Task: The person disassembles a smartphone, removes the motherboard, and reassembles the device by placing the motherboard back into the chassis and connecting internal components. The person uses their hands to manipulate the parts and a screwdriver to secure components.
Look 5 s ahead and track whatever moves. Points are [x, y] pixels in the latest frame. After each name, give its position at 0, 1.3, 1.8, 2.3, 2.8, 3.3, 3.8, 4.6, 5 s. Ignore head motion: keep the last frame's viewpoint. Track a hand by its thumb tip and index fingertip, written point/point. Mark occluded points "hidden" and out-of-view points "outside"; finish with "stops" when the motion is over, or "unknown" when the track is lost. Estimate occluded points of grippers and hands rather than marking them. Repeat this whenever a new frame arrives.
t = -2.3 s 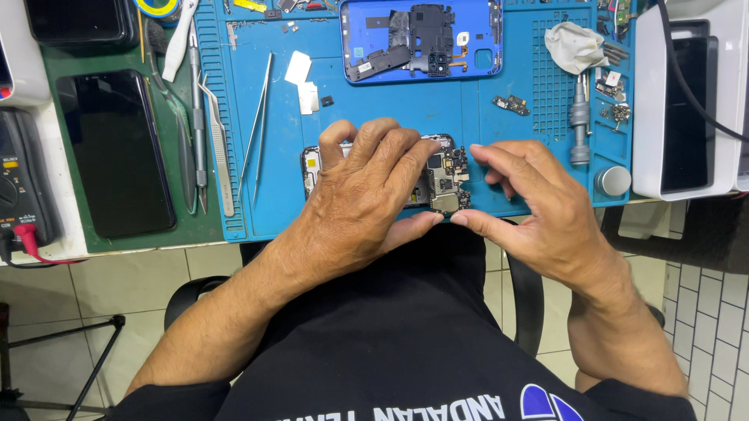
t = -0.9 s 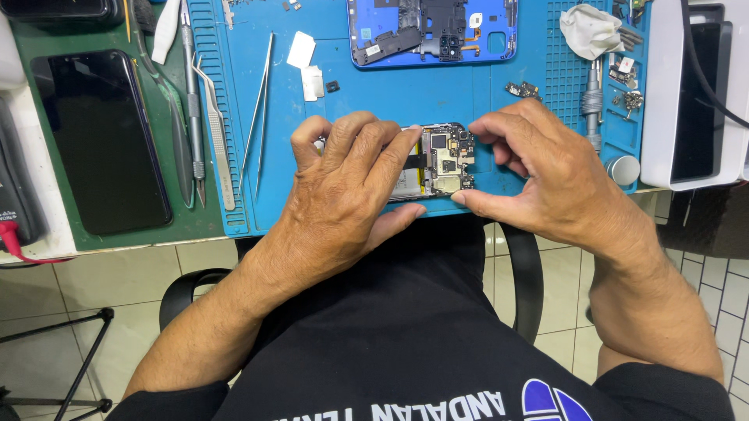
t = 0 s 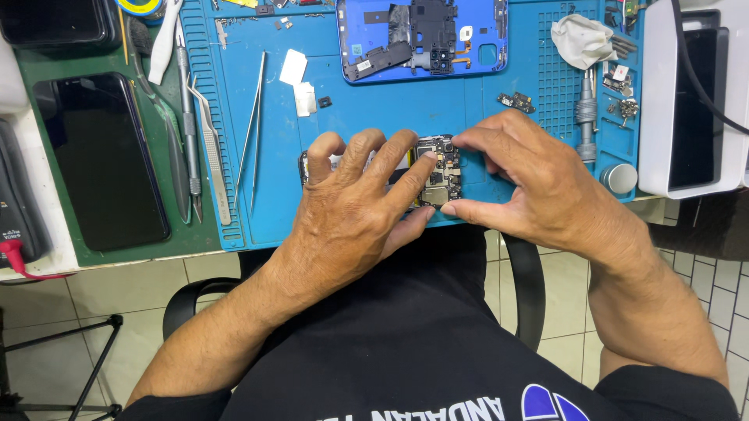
left hand: [429, 204]/[426, 156] [431, 189]/[427, 152] [432, 223]/[430, 173] [440, 219]/[429, 175] [458, 231]/[428, 172] [457, 227]/[426, 171] [458, 244]/[429, 170] [432, 251]/[415, 170] [438, 238]/[415, 169]
right hand: [446, 212]/[457, 141] [446, 203]/[448, 172] [448, 210]/[448, 180] [449, 209]/[448, 181] [448, 211]/[467, 169] [435, 215]/[456, 164] [430, 220]/[450, 169] stops

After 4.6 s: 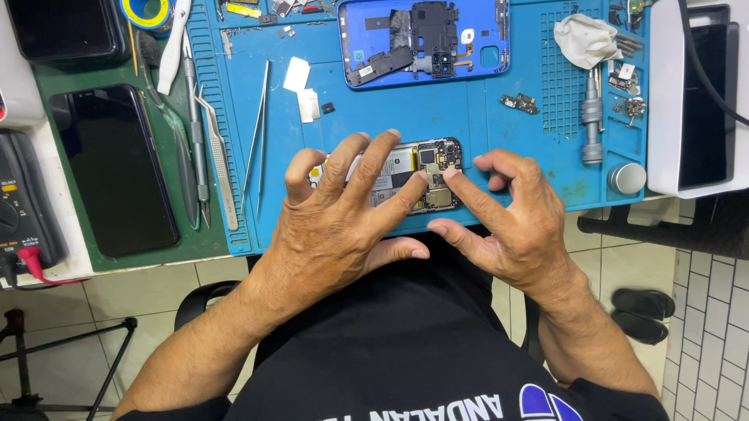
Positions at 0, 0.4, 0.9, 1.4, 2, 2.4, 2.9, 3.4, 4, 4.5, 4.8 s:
left hand: [435, 256]/[417, 175] [441, 242]/[417, 174] [438, 244]/[419, 172] [437, 265]/[416, 206] [429, 244]/[423, 203] [442, 250]/[424, 205] [446, 238]/[431, 200] [436, 242]/[426, 208] [441, 233]/[426, 207] [429, 235]/[410, 218] [418, 239]/[408, 216]
right hand: [430, 223]/[453, 173] [429, 223]/[453, 175] [430, 232]/[451, 178] [431, 235]/[447, 182] [431, 233]/[447, 185] [436, 242]/[446, 205] [439, 242]/[446, 207] [439, 243]/[446, 207] [441, 244]/[446, 208] [438, 245]/[445, 207] [430, 252]/[436, 206]

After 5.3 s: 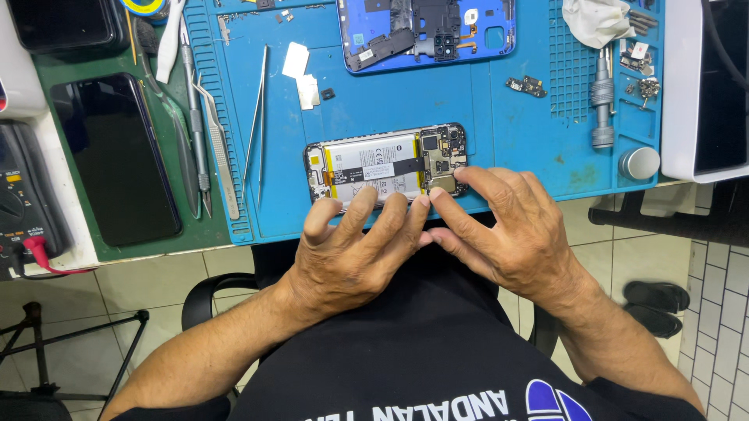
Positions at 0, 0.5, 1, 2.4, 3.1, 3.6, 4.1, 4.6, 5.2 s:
black speaker module: [380, 48] [380, 48] [380, 48] [380, 48] [380, 48] [380, 48] [380, 48] [380, 48] [402, 48]
left hand: [429, 227]/[423, 198] [429, 217]/[423, 182] [443, 208]/[421, 179] [393, 229]/[377, 193] [364, 238]/[354, 202] [440, 256]/[410, 148] [445, 248]/[411, 145] [404, 180]/[376, 135] [369, 22]/[361, 32]
right hand: [431, 231]/[438, 193] [434, 232]/[438, 192] [436, 229]/[441, 192] [427, 232]/[441, 190] [421, 231]/[438, 194] [420, 227]/[438, 193] [422, 233]/[437, 192] [426, 240]/[437, 191] [457, 213]/[461, 179]

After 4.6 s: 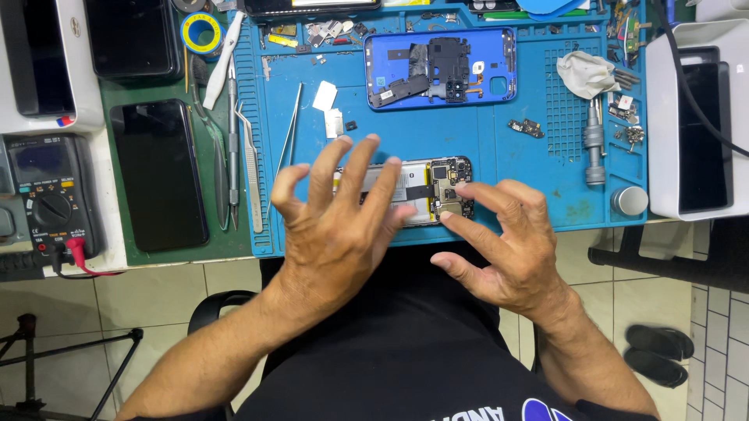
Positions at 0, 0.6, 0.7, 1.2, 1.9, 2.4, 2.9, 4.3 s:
black speaker module: [399, 90] [418, 92] [414, 98] [396, 131] [391, 140] stops
small charging circuit board: [525, 127] [525, 127] [525, 127] [525, 129] [503, 131] [364, 211] [350, 206] [344, 204]
left hand: [417, 203]/[394, 163] [391, 69]/[383, 76] [397, 72]/[387, 74] [386, 123]/[375, 126] [362, 171]/[355, 173] [336, 212]/[343, 209] [316, 213]/[322, 207] [286, 189]/[286, 160]
right hand: [435, 260]/[445, 216] [464, 235]/[468, 206] [464, 234]/[468, 206] [545, 140]/[547, 135] [508, 143]/[520, 139] [367, 227]/[369, 222] [361, 208]/[359, 200] [345, 219]/[343, 200]

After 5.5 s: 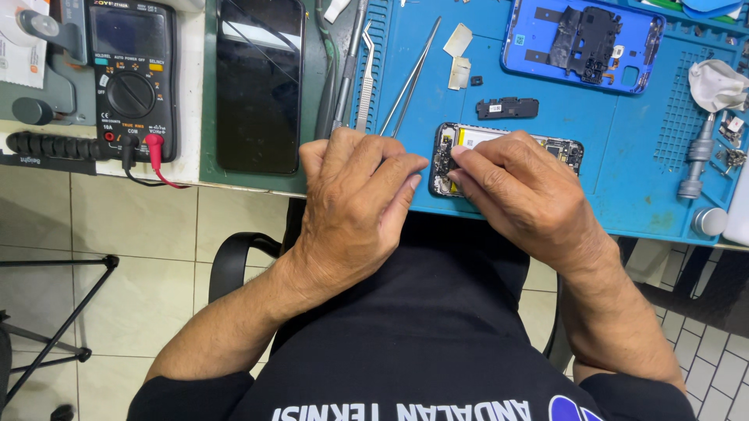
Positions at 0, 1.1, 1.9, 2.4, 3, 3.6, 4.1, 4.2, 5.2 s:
left hand: [415, 173]/[422, 166] [423, 173]/[427, 165] [425, 175]/[427, 171] [426, 178]/[427, 174] [441, 156]/[451, 147] [440, 159]/[453, 149] [436, 161]/[453, 147] [438, 161]/[453, 147] [446, 171]/[438, 156]
right hand: [455, 170]/[458, 149] [450, 179]/[451, 154] [447, 182]/[449, 159] [445, 179]/[447, 159] [443, 176]/[455, 156] [452, 179]/[458, 161] [499, 168]/[490, 147] [501, 165]/[491, 144] [482, 175]/[457, 161]

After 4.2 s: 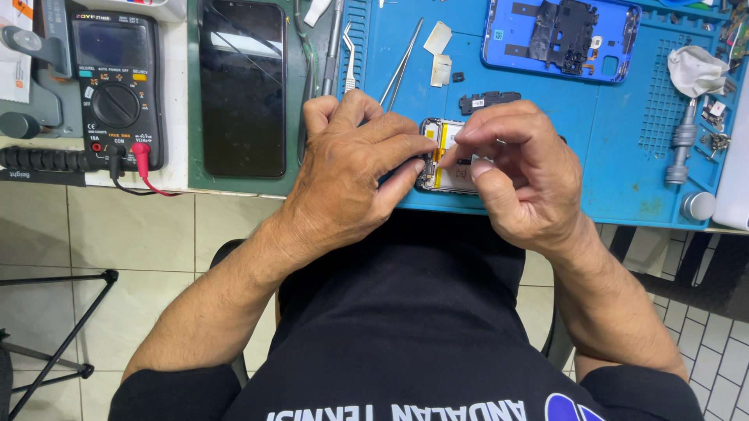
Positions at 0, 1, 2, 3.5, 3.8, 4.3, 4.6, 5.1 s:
left hand: [421, 158]/[435, 144] [431, 168]/[422, 154] [429, 157]/[435, 147] [392, 158]/[422, 151] stops
right hand: [482, 158]/[471, 138] [465, 169]/[439, 157] [450, 186]/[432, 169] [457, 178]/[437, 165] [449, 176]/[431, 165] [443, 170]/[431, 170] [454, 169]/[437, 166] [453, 169]/[432, 164]

